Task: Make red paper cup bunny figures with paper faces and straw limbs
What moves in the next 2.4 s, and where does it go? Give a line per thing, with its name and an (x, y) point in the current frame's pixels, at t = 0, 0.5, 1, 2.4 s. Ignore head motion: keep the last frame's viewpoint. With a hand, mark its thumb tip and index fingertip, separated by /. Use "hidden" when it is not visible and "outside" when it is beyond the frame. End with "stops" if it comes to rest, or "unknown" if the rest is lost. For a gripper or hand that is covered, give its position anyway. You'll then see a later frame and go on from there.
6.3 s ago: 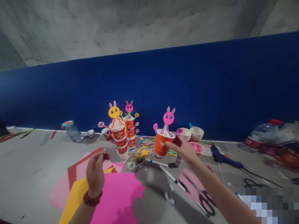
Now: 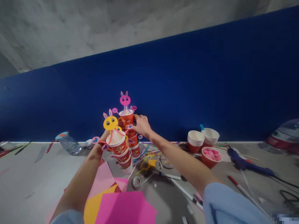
left hand: (110, 136)/(112, 129) (109, 136)/(112, 132) (109, 137)/(110, 130) (107, 127)/(109, 124)
right hand: (128, 125)/(132, 118) (128, 125)/(133, 120) (128, 125)/(133, 119) (157, 143)/(157, 138)

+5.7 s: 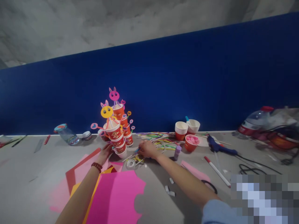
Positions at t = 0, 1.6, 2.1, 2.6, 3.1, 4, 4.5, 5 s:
small yellow paper scrap: hidden hidden hidden (150, 145) (160, 170) (154, 206) (154, 200) (154, 199)
left hand: (113, 143)/(113, 141) (149, 149)/(147, 146) unknown
right hand: (138, 150)/(138, 146) (177, 187)/(175, 188) (177, 188)/(175, 189) (178, 188)/(176, 189) (180, 183)/(176, 184) (151, 177)/(144, 170) (182, 197)/(170, 183) (173, 192)/(170, 195)

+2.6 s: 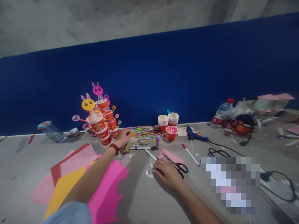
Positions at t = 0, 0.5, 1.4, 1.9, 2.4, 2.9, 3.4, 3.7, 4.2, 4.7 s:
small yellow paper scrap: (132, 134) (135, 153) (130, 185) (132, 183) (131, 182) (132, 182) (131, 179) (132, 179) (131, 173) (125, 166)
small white paper scraps: (149, 174) (149, 174) (149, 172) (149, 172) (148, 176) (158, 161) (173, 126) hidden hidden hidden
left hand: (133, 132)/(132, 131) (133, 149)/(133, 149) (131, 178)/(130, 180) (132, 177)/(131, 180) (132, 177)/(130, 179) (131, 175)/(130, 178) (131, 172)/(130, 175) (131, 172)/(131, 175) (129, 167)/(129, 170) (122, 161)/(122, 162)
right hand: (155, 169)/(154, 171) (157, 165)/(154, 167) (134, 163)/(128, 158) (157, 176)/(149, 166) (151, 173)/(149, 176) (161, 158)/(159, 160) (175, 127)/(172, 129) (175, 127)/(173, 127) (150, 182)/(149, 171) (135, 185)/(139, 159)

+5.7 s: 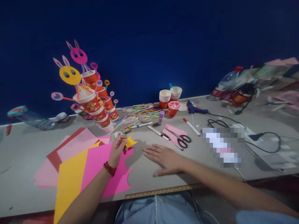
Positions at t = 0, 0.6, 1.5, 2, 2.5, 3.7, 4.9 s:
small yellow paper scrap: (130, 142) (131, 142) (132, 143) (132, 142) (132, 142) (147, 146) (153, 139)
thin black pen: (175, 144) (175, 144) (175, 144) (175, 144) (175, 144) (175, 144) (169, 136)
left hand: (127, 140)/(127, 140) (127, 140)/(125, 140) (127, 140)/(127, 140) (129, 139)/(128, 139) (131, 140)/(130, 140) (126, 130)/(129, 130) (130, 133)/(132, 132)
right hand: (156, 175)/(144, 153) (135, 177)/(136, 155) (150, 174)/(151, 152) (160, 168)/(158, 149) (214, 177)/(218, 184) (148, 147)/(155, 153) (173, 139)/(173, 140)

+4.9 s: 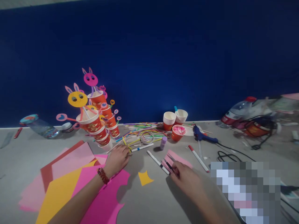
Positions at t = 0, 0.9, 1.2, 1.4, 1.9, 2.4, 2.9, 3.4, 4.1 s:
small yellow paper scrap: (145, 179) (145, 179) (145, 179) (145, 179) (145, 179) (147, 179) (148, 159) (154, 153) (154, 153)
thin black pen: (170, 167) (153, 176) (156, 181) (154, 184) (156, 188) (182, 152) (185, 152) stops
white marker with black cap: (158, 162) (158, 162) (158, 162) (158, 162) (158, 162) (158, 162) (158, 168) (154, 171) (153, 168)
left hand: (128, 155)/(130, 154) (147, 176)/(149, 178) (147, 179)/(148, 184) (148, 181)/(149, 188) (149, 185)/(151, 188) (145, 184)/(147, 176) (148, 162)/(149, 154) (148, 159)/(151, 158) (129, 143)/(128, 141)
right hand: (174, 171)/(174, 173) (162, 179)/(159, 180) (162, 184)/(158, 184) (161, 189)/(157, 188) (162, 191)/(159, 191) (182, 153)/(178, 150) (165, 171)/(159, 169) (163, 175)/(159, 175) (161, 173)/(158, 174)

